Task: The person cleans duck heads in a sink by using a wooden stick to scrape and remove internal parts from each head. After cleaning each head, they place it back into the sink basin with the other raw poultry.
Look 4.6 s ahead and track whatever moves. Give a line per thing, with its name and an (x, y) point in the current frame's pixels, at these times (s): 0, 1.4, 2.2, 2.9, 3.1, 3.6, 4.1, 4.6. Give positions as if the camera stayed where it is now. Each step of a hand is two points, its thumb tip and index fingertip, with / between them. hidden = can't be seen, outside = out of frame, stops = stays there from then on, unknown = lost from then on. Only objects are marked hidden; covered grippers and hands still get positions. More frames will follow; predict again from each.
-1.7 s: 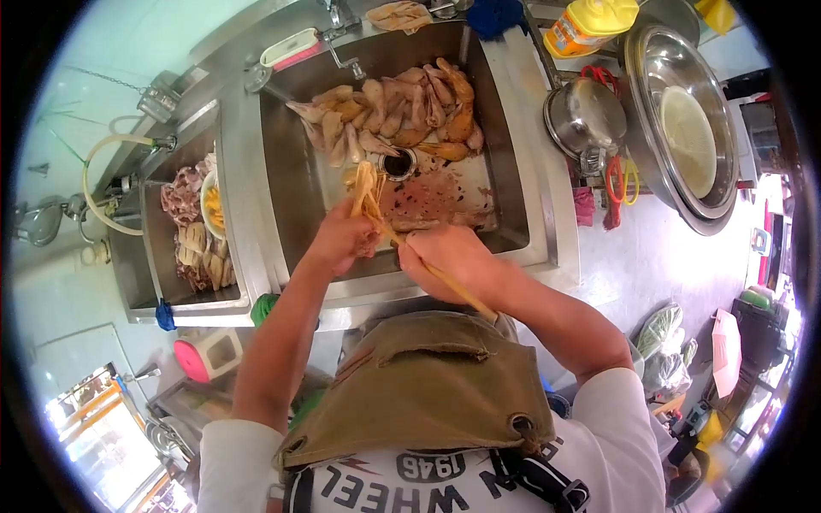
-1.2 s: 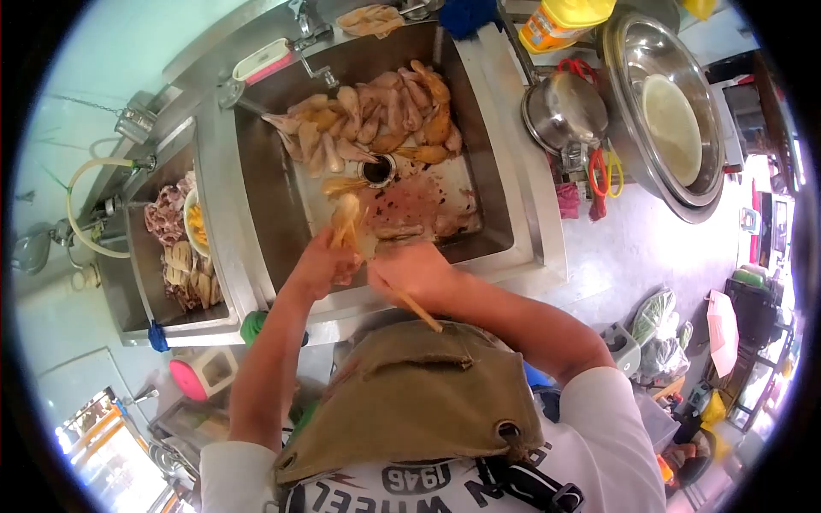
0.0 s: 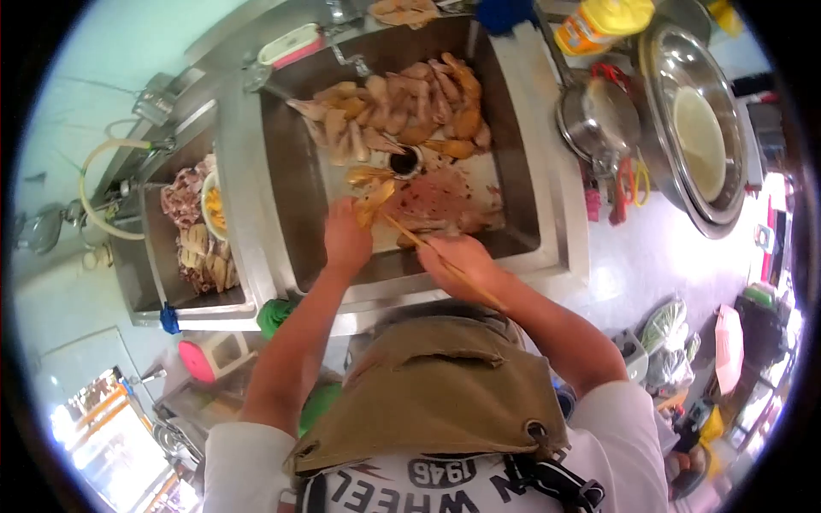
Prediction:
wooden stick: (443, 260) (454, 214) (462, 280) (438, 244) (450, 221) (463, 207) (444, 238) (461, 200)
yellow duck head: hidden (379, 224) (385, 181) (438, 202) (431, 200) (374, 170) (374, 182) (370, 192)
left hand: (365, 226)/(364, 206) (369, 196)/(371, 191) (389, 231)/(395, 202) (417, 243)/(417, 215) (412, 240)/(394, 203) (352, 207)/(331, 171) (356, 217)/(335, 176) (359, 218)/(341, 192)
right hand: (426, 252)/(438, 261) (449, 208)/(444, 231) (453, 284)/(468, 294) (439, 252)/(451, 261) (452, 217)/(453, 248) (494, 209)/(498, 240) (438, 242)/(453, 256) (453, 204)/(462, 221)

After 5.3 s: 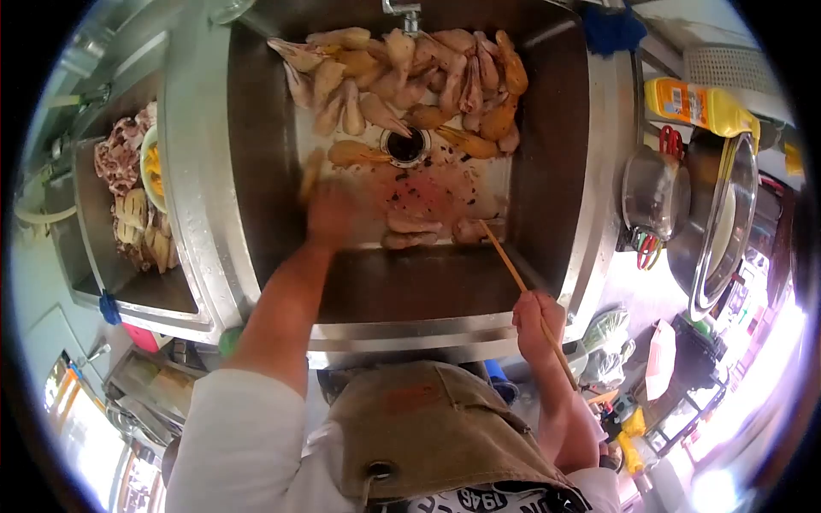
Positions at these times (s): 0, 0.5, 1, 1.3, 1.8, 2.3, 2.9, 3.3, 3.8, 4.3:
wooden stick: (530, 300) (541, 316) (527, 363) (529, 417) (515, 443) (535, 368) (515, 342) (507, 393) (497, 381) (488, 373)
pale pink duck head: (413, 224) (415, 222) (412, 221) (411, 284) (432, 308) (474, 321) (423, 250) (413, 265) (423, 275) (419, 278)
left hand: (346, 207)/(344, 198) (420, 234)/(423, 218) (412, 244)/(420, 217) (419, 330)/(428, 270) (425, 339)/(442, 311) (483, 337)/(489, 319) (422, 284)/(429, 266) (424, 297)/(428, 264) (429, 304)/(432, 269) (412, 307)/(416, 280)
right hand: (524, 293)/(515, 311) (536, 312)/(527, 326) (514, 349)/(504, 359) (510, 412)/(520, 413) (500, 433)/(518, 439) (497, 354)/(499, 359) (500, 336)/(491, 345) (484, 381)/(492, 380) (476, 366)/(486, 363) (466, 367)/(474, 363)

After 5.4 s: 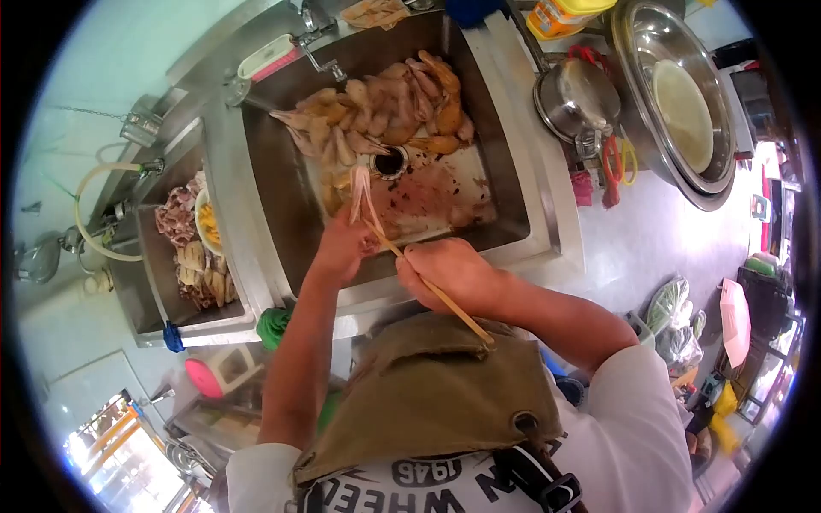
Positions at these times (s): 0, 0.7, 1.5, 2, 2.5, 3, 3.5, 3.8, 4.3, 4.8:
wooden stick: (430, 285) (407, 287) (412, 271) (409, 273) (419, 255) (489, 223) (503, 239) (494, 238) (443, 264) (444, 283)
pale pink duck head: (362, 200) (360, 204) (361, 212) (368, 219) (395, 225) (319, 192) stops
pale pink duck head: hidden hidden hidden hidden hidden (387, 218) (386, 220) (389, 223) (365, 201) (352, 206)
left hand: (371, 231)/(370, 206) (373, 228)/(375, 214) (368, 232)/(370, 209) (376, 237)/(374, 217) (387, 240)/(389, 220) (354, 202)/(350, 198) (388, 219)/(387, 220) (392, 223)/(395, 221) (370, 218)/(381, 205) (371, 244)/(371, 214)
right hand: (404, 269)/(422, 273) (403, 271)/(412, 268) (392, 259)/(399, 259) (395, 262)/(408, 264) (402, 250)/(410, 253) (469, 218)/(471, 232) (486, 226)/(487, 244) (473, 225)/(475, 243) (418, 250)/(434, 259) (409, 269)/(429, 277)

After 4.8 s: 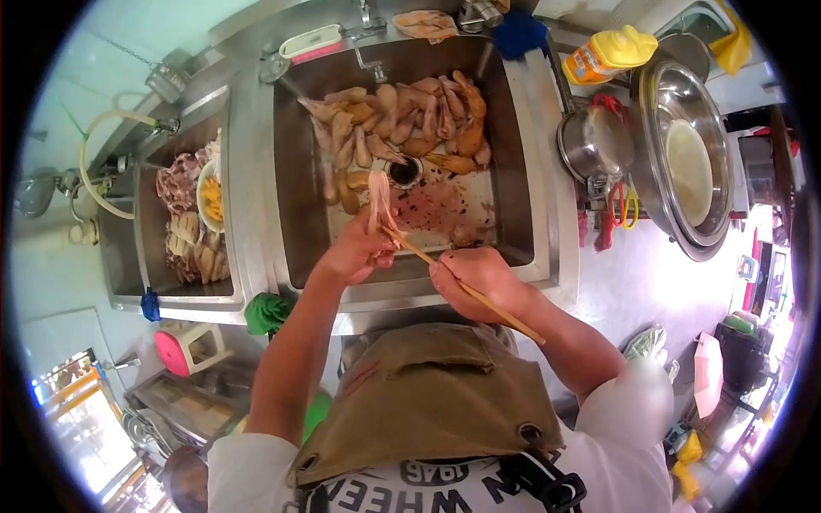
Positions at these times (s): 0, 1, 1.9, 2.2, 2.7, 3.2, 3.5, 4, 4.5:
wooden stick: (467, 289) (469, 244) (455, 286) (456, 295) (465, 288) (443, 277) (445, 272) (450, 265) (451, 292)
pale pink duck head: (380, 203) (391, 193) (387, 198) (381, 202) (383, 197) (414, 208) (408, 208) (410, 206) (398, 201)
left hand: (390, 244)/(394, 215) (408, 216)/(412, 204) (386, 236)/(395, 215) (381, 235)/(390, 215) (377, 235)/(392, 205) (408, 238)/(410, 217) (408, 239)/(401, 209) (397, 236)/(407, 211) (389, 231)/(395, 218)
right hand: (436, 271)/(453, 281) (446, 220)/(443, 244) (424, 264)/(435, 269) (423, 268)/(439, 274) (432, 271)/(446, 278) (422, 257)/(431, 258) (421, 256)/(428, 258) (422, 248)/(436, 254) (425, 274)/(431, 274)

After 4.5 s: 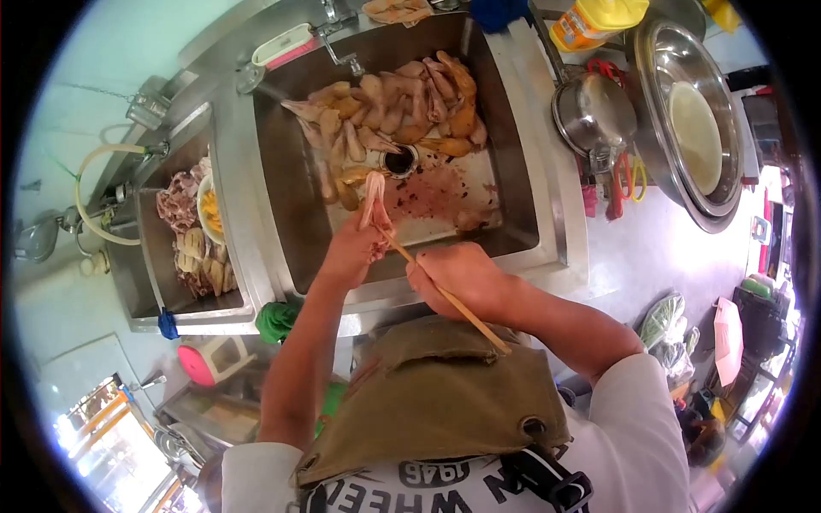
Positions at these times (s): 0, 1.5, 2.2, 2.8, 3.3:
wooden stick: (446, 294) (429, 280) (435, 274) (475, 260) (529, 272)
pale pink duck head: (376, 208) (403, 213) (409, 212) (341, 192) (363, 174)
left hand: (381, 231)/(386, 217) (392, 239)/(396, 225) (400, 238)/(401, 210) (354, 210)/(353, 197) (472, 215)/(471, 211)
right hand: (417, 277)/(424, 276) (413, 268)/(425, 268) (419, 266)/(427, 268) (454, 246)/(460, 254) (520, 259)/(513, 282)

